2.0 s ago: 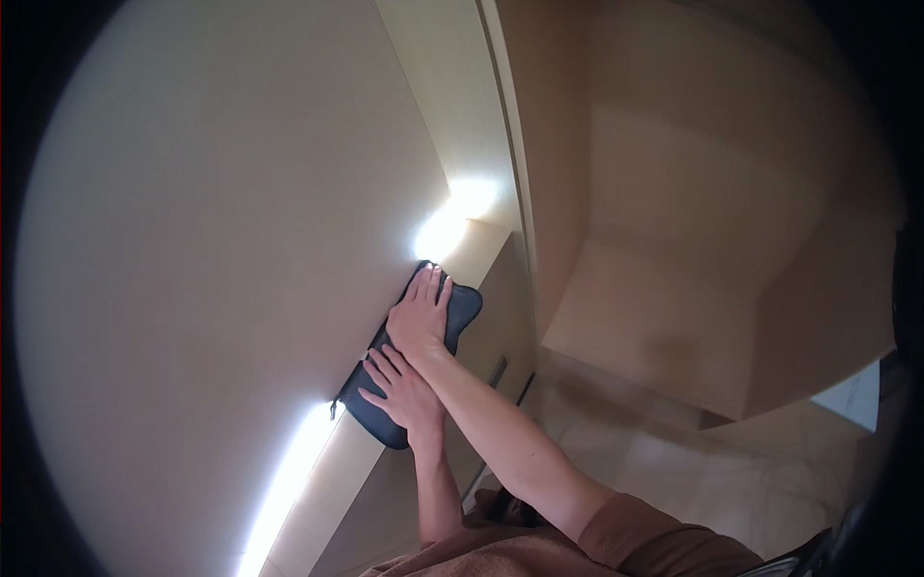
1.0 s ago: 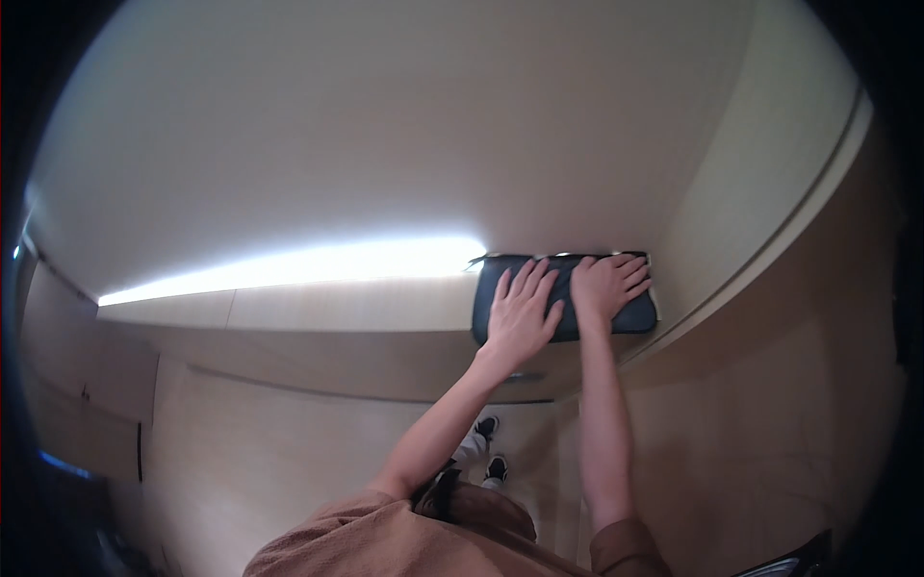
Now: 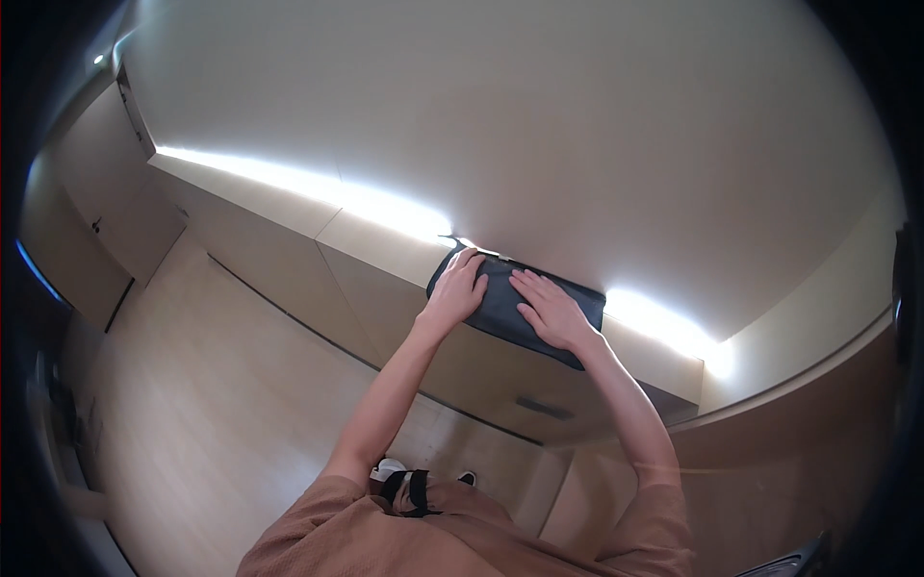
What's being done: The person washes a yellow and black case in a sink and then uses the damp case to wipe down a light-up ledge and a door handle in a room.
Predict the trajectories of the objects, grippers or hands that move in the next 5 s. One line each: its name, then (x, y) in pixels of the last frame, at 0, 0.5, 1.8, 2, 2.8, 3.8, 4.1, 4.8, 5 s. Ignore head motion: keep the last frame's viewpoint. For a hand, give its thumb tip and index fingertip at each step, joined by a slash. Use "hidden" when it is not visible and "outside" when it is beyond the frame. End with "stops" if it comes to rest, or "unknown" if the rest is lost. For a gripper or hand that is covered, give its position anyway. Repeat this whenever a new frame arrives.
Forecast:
dark gray and yellow cloth case: (513, 304) (486, 297) (492, 293) (492, 293) (498, 293) (492, 302) (499, 302) (495, 297) (497, 294)
left hand: (486, 277)/(483, 256) (461, 269)/(441, 244) unknown
right hand: (522, 307)/(517, 279) (493, 298)/(486, 272) (485, 300)/(482, 275) (485, 299)/(482, 274) (481, 296)/(481, 271) (481, 300)/(481, 274) (481, 302)/(482, 276) (473, 313)/(483, 272) (474, 309)/(483, 271)

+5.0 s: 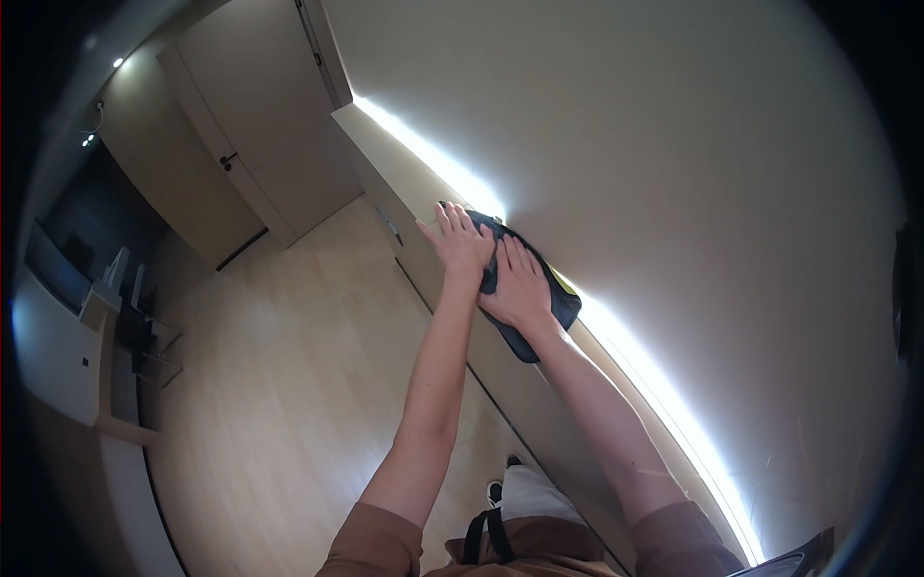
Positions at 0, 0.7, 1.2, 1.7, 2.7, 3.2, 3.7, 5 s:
dark gray and yellow cloth case: (520, 283) (516, 295) (514, 303) (515, 302) (517, 286) (522, 291) (521, 295) (368, 331)
left hand: (478, 230)/(454, 206) (475, 233)/(447, 209) (474, 239)/(447, 216) (477, 239)/(450, 215) (482, 221)/(460, 212) (486, 222)/(475, 230) (474, 236)/(471, 242) (328, 291)/(342, 302)
right hand: (471, 291)/(504, 241) (474, 296)/(505, 249) (472, 306)/(508, 260) (471, 306)/(509, 261) (468, 285)/(506, 242) (466, 280)/(509, 240) (473, 294)/(492, 249) (376, 310)/(366, 310)

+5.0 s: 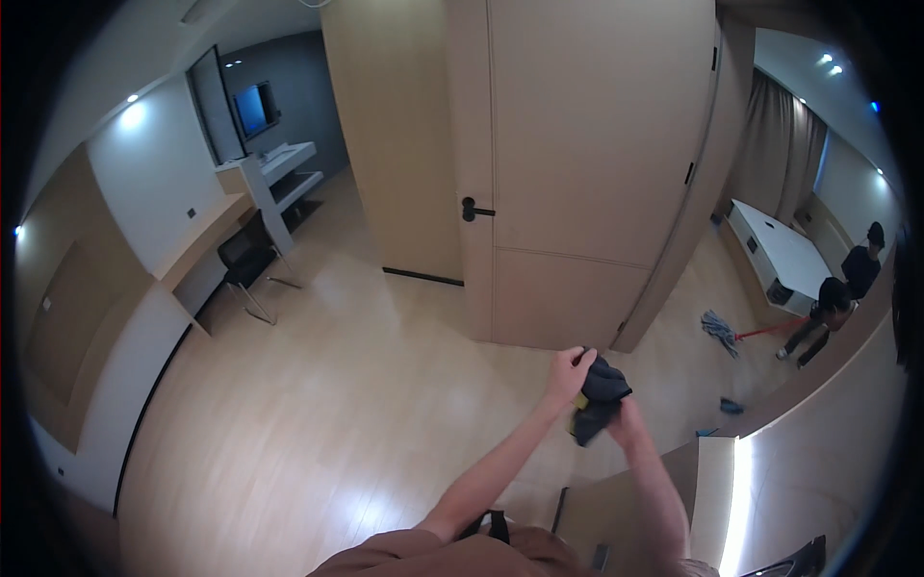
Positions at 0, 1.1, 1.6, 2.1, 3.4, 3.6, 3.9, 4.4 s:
dark gray and yellow cloth case: (598, 398) (519, 287) (512, 254) (516, 252) (513, 242) (526, 269) (527, 241) (522, 230)
left hand: (590, 349)/(586, 362) (494, 221)/(496, 213) (509, 234)/(498, 238) (512, 235)/(501, 236) (502, 223)/(500, 222) (500, 226)/(498, 224) (499, 216)/(499, 215) (501, 215)/(500, 215)
right hand: (618, 386)/(601, 380) (527, 292)/(520, 287) (508, 246)/(491, 245) (521, 242)/(514, 242) (526, 243)/(516, 232) (554, 270)/(544, 265) (540, 243)/(534, 241) (523, 226)/(517, 224)

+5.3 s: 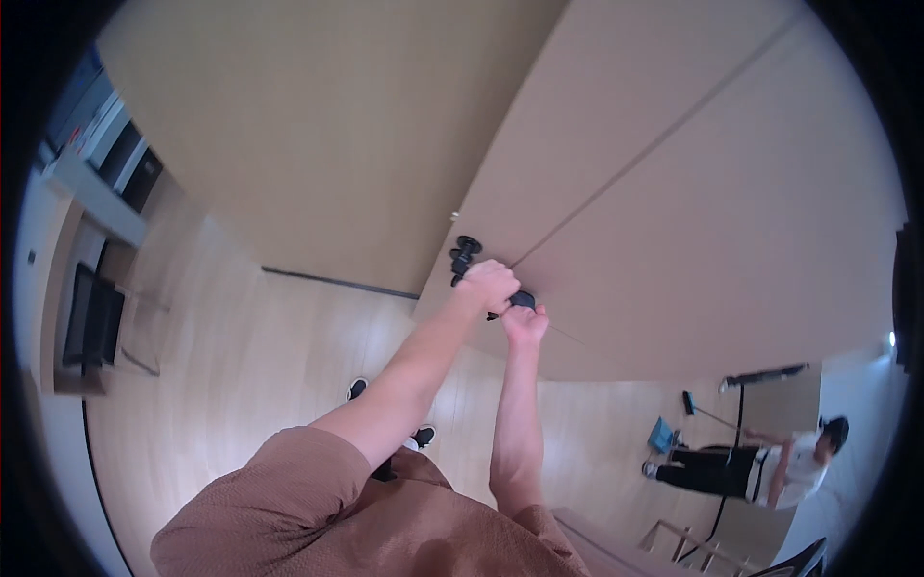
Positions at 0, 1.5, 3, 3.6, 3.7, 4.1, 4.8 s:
dark gray and yellow cloth case: (517, 301) (438, 392) (476, 385) (421, 389) (397, 386) (322, 331) (173, 327)
left hand: (499, 300)/(498, 295) (439, 380)/(446, 373) (439, 351)/(461, 355) (379, 380)/(390, 372) (355, 378)/(363, 369) (279, 343)/(284, 334) (170, 362)/(169, 355)
right hand: (538, 300)/(523, 281) (479, 415)/(465, 413) (509, 400)/(513, 391) (457, 392)/(457, 384) (441, 380)/(441, 371) (364, 325)/(364, 319) (176, 296)/(179, 294)

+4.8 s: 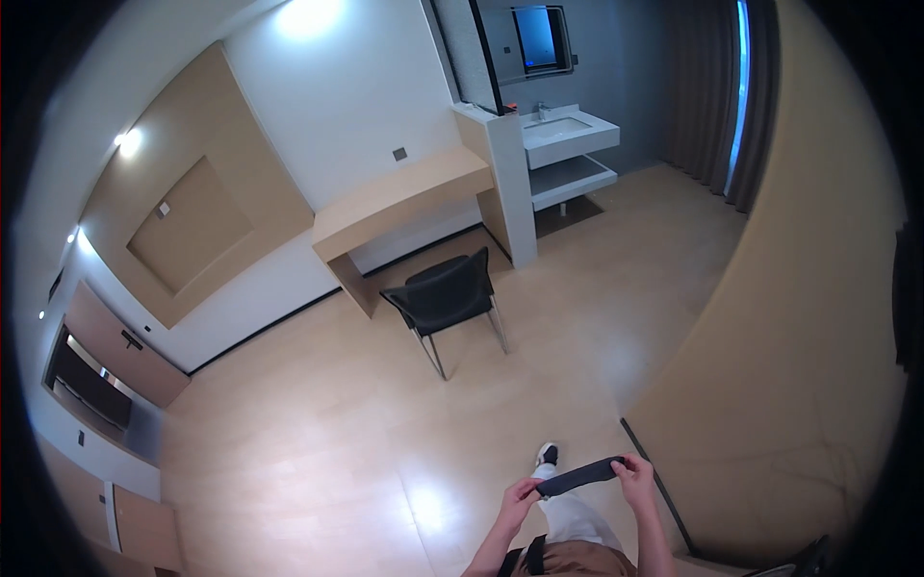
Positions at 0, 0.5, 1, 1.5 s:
dark gray and yellow cloth case: (580, 476) (537, 323) (553, 280) (540, 221)
black chair with metal legs: (443, 297) (443, 297) (431, 295) (426, 280)
left hand: (541, 490)/(544, 481) (485, 343)/(487, 344) (443, 288)/(440, 304) (423, 280)/(406, 292)
right hand: (614, 463)/(616, 461) (555, 307)/(562, 315) (569, 257)/(573, 263) (541, 206)/(545, 211)

